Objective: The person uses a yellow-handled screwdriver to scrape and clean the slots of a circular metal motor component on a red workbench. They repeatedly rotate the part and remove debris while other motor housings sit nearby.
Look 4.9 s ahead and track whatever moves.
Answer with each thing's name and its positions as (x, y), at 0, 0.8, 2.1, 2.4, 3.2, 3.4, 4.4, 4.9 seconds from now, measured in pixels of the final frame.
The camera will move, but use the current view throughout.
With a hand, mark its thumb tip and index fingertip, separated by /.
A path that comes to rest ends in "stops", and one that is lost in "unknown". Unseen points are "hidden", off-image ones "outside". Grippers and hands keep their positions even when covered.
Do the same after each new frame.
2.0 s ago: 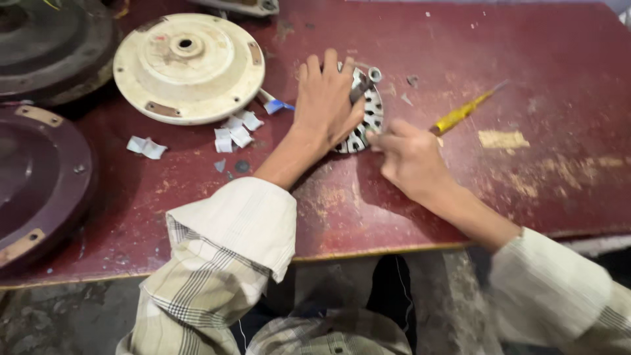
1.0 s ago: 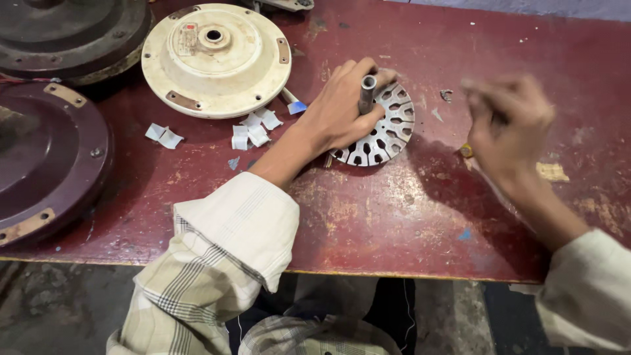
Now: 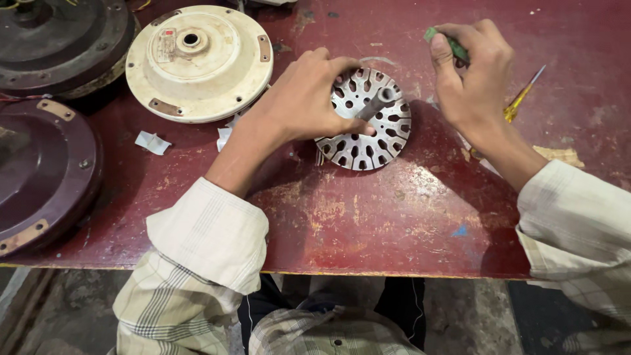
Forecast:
brown and green sandpaper piece: (446, 41) (397, 89) (396, 129) (386, 126) (368, 166) (357, 166) (405, 102) (425, 115)
left hand: (363, 136)/(350, 66) (349, 71)/(350, 73) (359, 74)/(361, 69) (365, 76)/(362, 67) (378, 87)/(363, 66) (377, 87)/(364, 71) (357, 51)/(350, 34) (388, 114)/(404, 87)
right hand: (440, 44)/(443, 40) (406, 101)/(397, 82) (406, 125)/(398, 117) (392, 138)/(384, 125) (365, 172)/(359, 158) (366, 173)/(361, 164) (408, 119)/(399, 103) (417, 110)/(410, 100)

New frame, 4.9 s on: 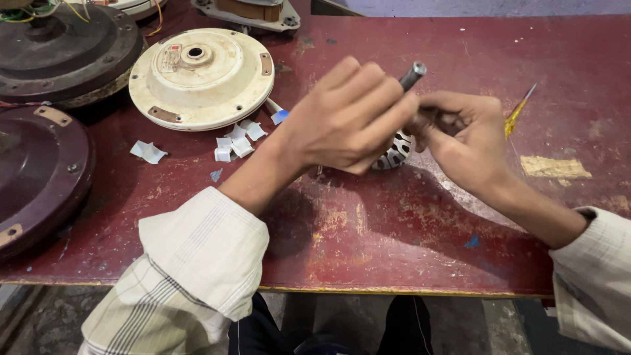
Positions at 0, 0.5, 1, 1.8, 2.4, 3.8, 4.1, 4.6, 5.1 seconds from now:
brown and green sandpaper piece: (422, 118) (423, 100) (408, 131) (387, 153) (412, 136) (420, 110) (426, 99) (431, 98) (436, 104)
left hand: (386, 115)/(401, 86) (399, 108)/(400, 91) (404, 90)/(396, 87) (416, 112)/(400, 128) (423, 111)/(414, 125) (417, 93)/(406, 94) (414, 99)/(404, 98) (420, 107)/(411, 96) (422, 112)/(408, 99)
right hand: (414, 117)/(406, 109) (420, 107)/(416, 102) (421, 112)/(417, 95) (421, 133)/(417, 128) (432, 131)/(433, 125) (443, 111)/(440, 73) (443, 111)/(432, 79) (425, 109)/(430, 70) (433, 113)/(431, 96)

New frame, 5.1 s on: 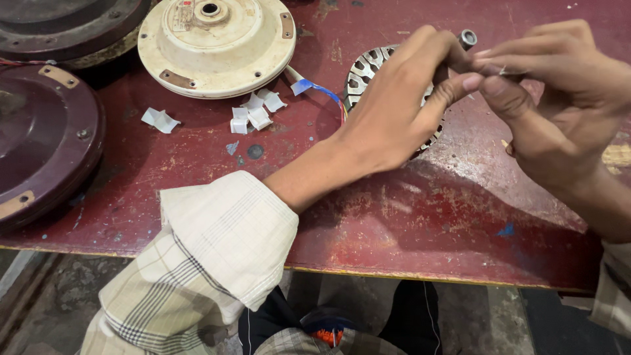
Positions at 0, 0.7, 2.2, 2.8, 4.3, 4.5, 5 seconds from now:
brown and green sandpaper piece: (493, 74) (478, 86) (462, 78) (455, 96) (412, 144) (410, 151) (404, 149)
left hand: (476, 83)/(459, 67) (464, 76)/(465, 61) (450, 57)/(446, 54) (443, 83)/(428, 62) (429, 92)/(412, 59) (431, 93)/(412, 62) (419, 96)/(406, 53)
right hand: (485, 85)/(485, 64) (472, 79)/(504, 38) (466, 88)/(472, 65) (467, 97)/(457, 94) (425, 165)/(411, 149) (425, 170)/(410, 153) (415, 161)/(409, 149)

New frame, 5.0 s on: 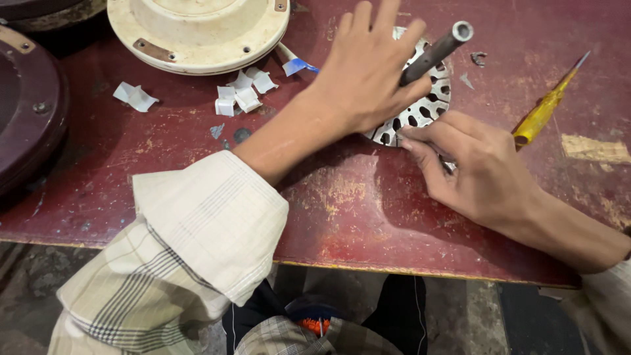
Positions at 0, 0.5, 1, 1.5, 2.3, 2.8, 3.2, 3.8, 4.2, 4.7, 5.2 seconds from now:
brown and green sandpaper piece: (406, 137) (416, 132) (424, 124) (418, 128) (420, 132) (417, 142) (418, 143) (418, 151) (414, 149) (416, 152) (414, 129)
left hand: (424, 81)/(413, 33) (430, 89)/(423, 32) (429, 85)/(422, 33) (431, 86)/(424, 33) (434, 88)/(429, 31) stops
right hand: (417, 150)/(411, 138) (429, 154)/(420, 143) (418, 143)/(415, 139) (419, 145)/(410, 138) (426, 151)/(413, 142) (429, 156)/(411, 143) (433, 159)/(415, 144) (425, 160)/(411, 146) (423, 162)/(407, 150) (432, 164)/(415, 155) (420, 146)/(409, 141)

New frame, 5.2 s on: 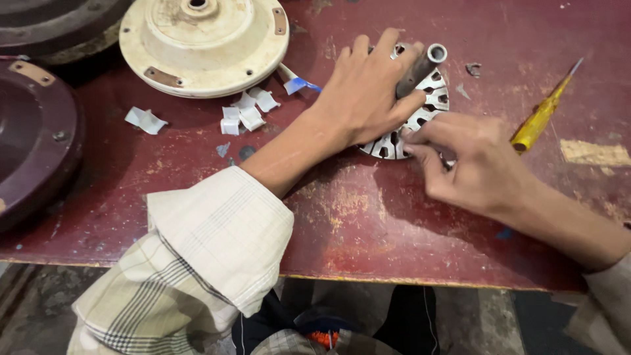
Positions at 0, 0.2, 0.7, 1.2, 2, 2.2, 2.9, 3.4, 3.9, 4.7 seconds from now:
brown and green sandpaper piece: (409, 139) (413, 131) (413, 136) (420, 137) (410, 144) (419, 155) (416, 145) (427, 152) (411, 145) (418, 150)
right hand: (416, 155)/(405, 151) (428, 149)/(417, 149) (425, 148)/(410, 149) (428, 144)/(407, 142) (425, 158)/(417, 149) (431, 164)/(416, 152) (427, 160)/(418, 153) (432, 160)/(423, 160) (423, 160)/(410, 149) (423, 156)/(409, 148)

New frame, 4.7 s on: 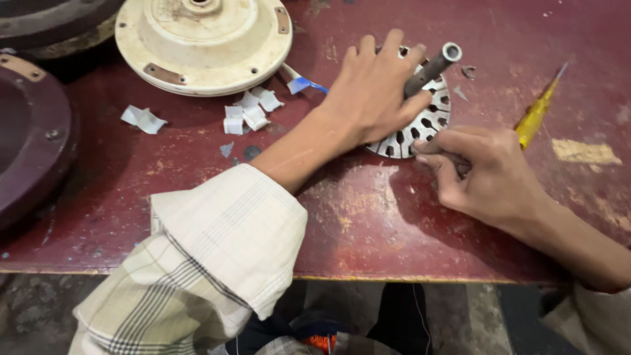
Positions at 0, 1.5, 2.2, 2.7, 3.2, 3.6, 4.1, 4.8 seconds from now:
brown and green sandpaper piece: (421, 149) (418, 143) (463, 135) (491, 49) (482, 53) (474, 57) (445, 83) (457, 96)
left hand: (424, 97)/(417, 48) (420, 95)/(416, 46) (417, 93)/(413, 45) (412, 104)/(436, 49) (413, 104)/(444, 36) (412, 96)/(412, 44) (409, 86)/(409, 42) (410, 91)/(393, 54)
right hand: (426, 155)/(412, 147) (434, 156)/(416, 152) (480, 130)/(465, 135) (499, 54)/(493, 53) (496, 56)/(491, 57) (484, 63)/(483, 61) (452, 91)/(450, 82) (456, 99)/(454, 90)

